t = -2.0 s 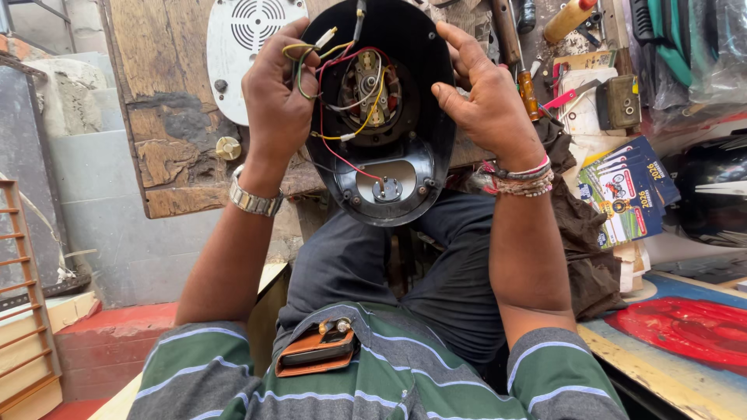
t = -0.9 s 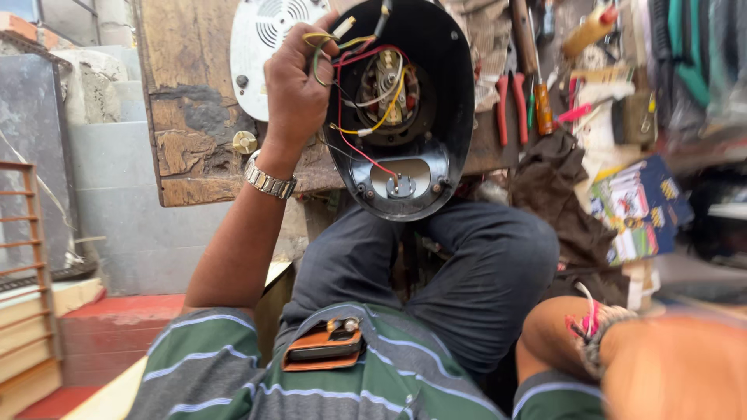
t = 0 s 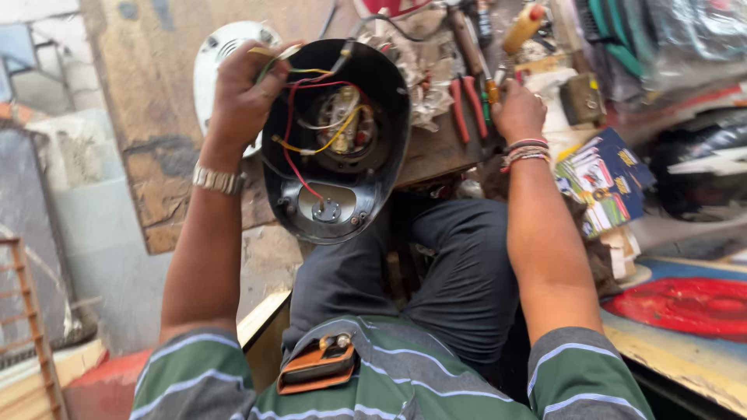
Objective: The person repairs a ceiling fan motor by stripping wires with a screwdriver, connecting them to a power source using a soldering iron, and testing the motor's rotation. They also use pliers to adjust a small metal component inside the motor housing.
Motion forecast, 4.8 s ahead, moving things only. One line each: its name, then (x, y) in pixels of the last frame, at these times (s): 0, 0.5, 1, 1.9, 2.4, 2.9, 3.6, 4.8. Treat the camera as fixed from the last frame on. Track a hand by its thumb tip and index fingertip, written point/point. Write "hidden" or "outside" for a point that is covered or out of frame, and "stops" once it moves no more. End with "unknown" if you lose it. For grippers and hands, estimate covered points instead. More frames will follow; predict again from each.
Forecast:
black motor housing with wires: (336, 138) (353, 121) (370, 114) (374, 122) (368, 123) (365, 123) (364, 127) (363, 130)
orange-handled screwdriver: (491, 89) (543, 45) (490, 70) (357, 31) (343, 43) (351, 22) (334, 9) (339, 10)
left hand: (282, 71)/(281, 69) (288, 60)/(290, 61) (291, 72)/(291, 76) (296, 81)/(297, 77) (293, 80)/(294, 78) (297, 69)/(296, 64) (297, 74)/(294, 70) (299, 76)/(297, 72)
right hand: (499, 99)/(510, 85) (540, 52)/(558, 20) (477, 81)/(502, 42) (339, 51)/(345, 7) (327, 62)/(342, 9) (358, 1)/outside (320, 35)/outside (320, 36)/outside

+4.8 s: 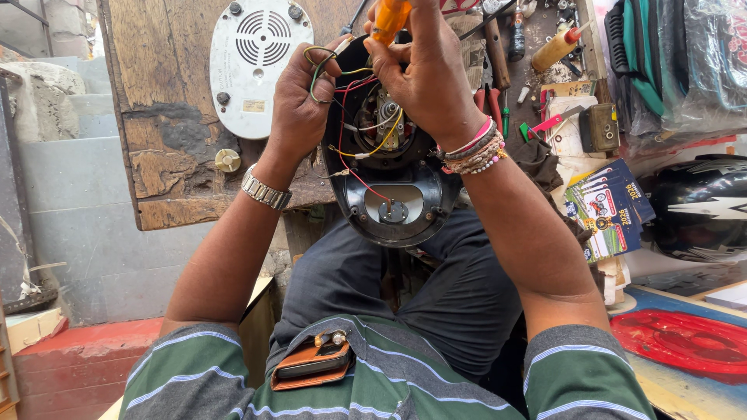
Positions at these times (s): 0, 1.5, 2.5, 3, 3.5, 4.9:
orange-handled screwdriver: (389, 19) (368, 19) (364, 18) (362, 18) (368, 17) (371, 14)
right hand: (368, 42)/outside (349, 41)/outside unknown

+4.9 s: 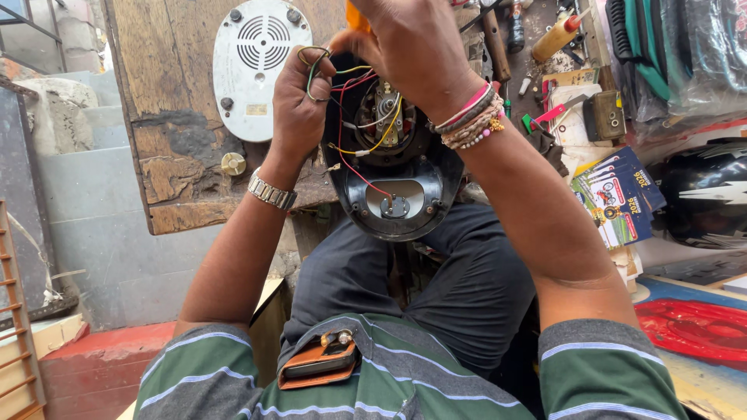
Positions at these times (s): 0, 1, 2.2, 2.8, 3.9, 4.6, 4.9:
right hand: (336, 39)/outside (348, 35)/outside (341, 43)/(349, 1) (338, 46)/(335, 10) (337, 47)/outside (340, 35)/(347, 6) (352, 43)/outside

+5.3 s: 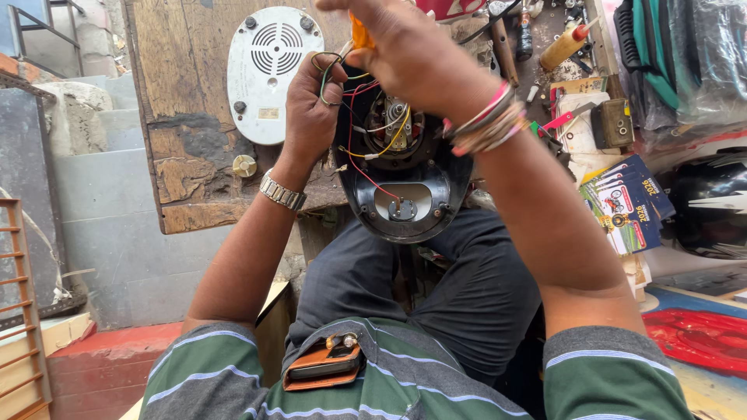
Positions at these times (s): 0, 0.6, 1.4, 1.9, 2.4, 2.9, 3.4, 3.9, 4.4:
orange-handled screwdriver: (362, 31) (370, 25) (379, 13) (367, 22) (377, 32) (368, 15) (485, 52) (565, 91) (530, 109)
left hand: (340, 81)/(341, 75) (340, 81)/(341, 73) (340, 82)/(342, 76) (343, 77)/(343, 76) (339, 80)/(339, 74) (344, 77)/(346, 71) (345, 77)/(346, 74) (342, 68)/(342, 65) (330, 74)/(329, 45)
right hand: (361, 52)/outside (371, 39)/(348, 10) (357, 35)/outside (364, 36)/(342, 1) (373, 37)/(373, 22) (366, 27)/outside (472, 68)/(494, 49) (561, 97)/(578, 90) (518, 141)/(518, 127)

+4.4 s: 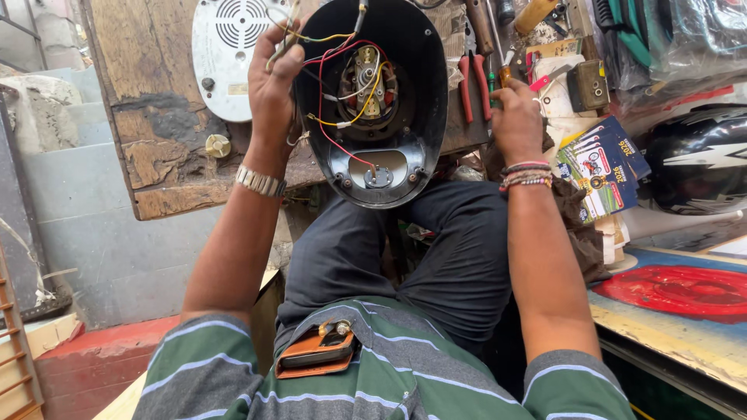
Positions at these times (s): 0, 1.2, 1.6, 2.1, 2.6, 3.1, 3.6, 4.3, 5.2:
black motor housing with wires: (371, 98) (409, 126) (410, 127) (412, 125) (413, 115) (410, 114) (407, 113) (411, 111) (363, 100)
red-handled pliers: (473, 79) (473, 79) (473, 79) (473, 79) (488, 80) (490, 69) (498, 39) (542, 90) (299, 58)
left hand: (297, 49)/(294, 18) (353, 95)/(354, 41) (357, 94)/(358, 38) (358, 89)/(356, 35) (357, 75)/(351, 29) (351, 71)/(353, 28) (347, 69)/(349, 29) (351, 73)/(347, 34) (299, 48)/(303, 20)
right hand: (496, 110)/(495, 96) (427, 151)/(432, 152) (425, 153)/(428, 152) (421, 150)/(430, 151) (471, 101)/(489, 98) (498, 72)/(506, 80) (490, 22)/(500, 44) (603, 129)/(665, 75) (323, 89)/(319, 95)

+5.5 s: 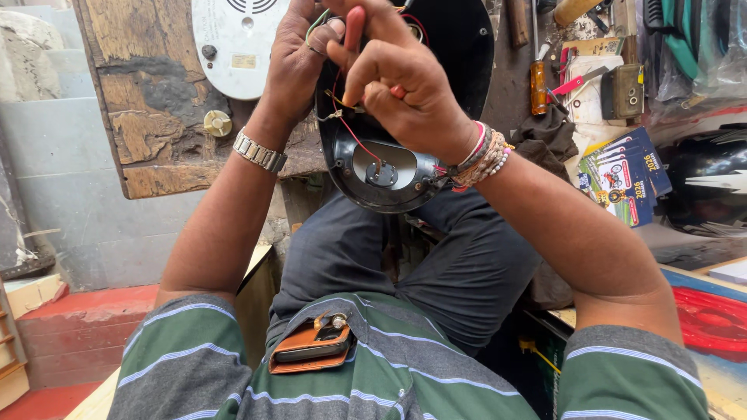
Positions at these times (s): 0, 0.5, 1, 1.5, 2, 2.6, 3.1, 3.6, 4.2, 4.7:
orange-handled screwdriver: (538, 85) (538, 85) (538, 85) (538, 85) (538, 85) (538, 85) (538, 85) (538, 85) (538, 85) (544, 68)
red-handled pliers: (366, 49) (358, 43) (349, 35) (371, 56) (350, 32) (323, 37) (365, 37) (627, 61) (488, 91) (486, 98)
left hand: (334, 27)/outside (336, 24)/outside (327, 16)/outside (332, 19)/outside (314, 58)/(330, 5) (311, 118)/(320, 40) (329, 141)/(323, 50) (325, 117)/(355, 90) (317, 119)/(348, 93) (320, 123)/(350, 86)
right hand: (370, 83)/(357, 104) (368, 86)/(354, 99) (368, 80)/(354, 85) (389, 45)/(397, 61) (357, 79)/(346, 72) (346, 77)/(318, 55) (375, 63)/(367, 58) (646, 69)/(647, 60) (481, 142)/(473, 140) (544, 81)/(566, 61)

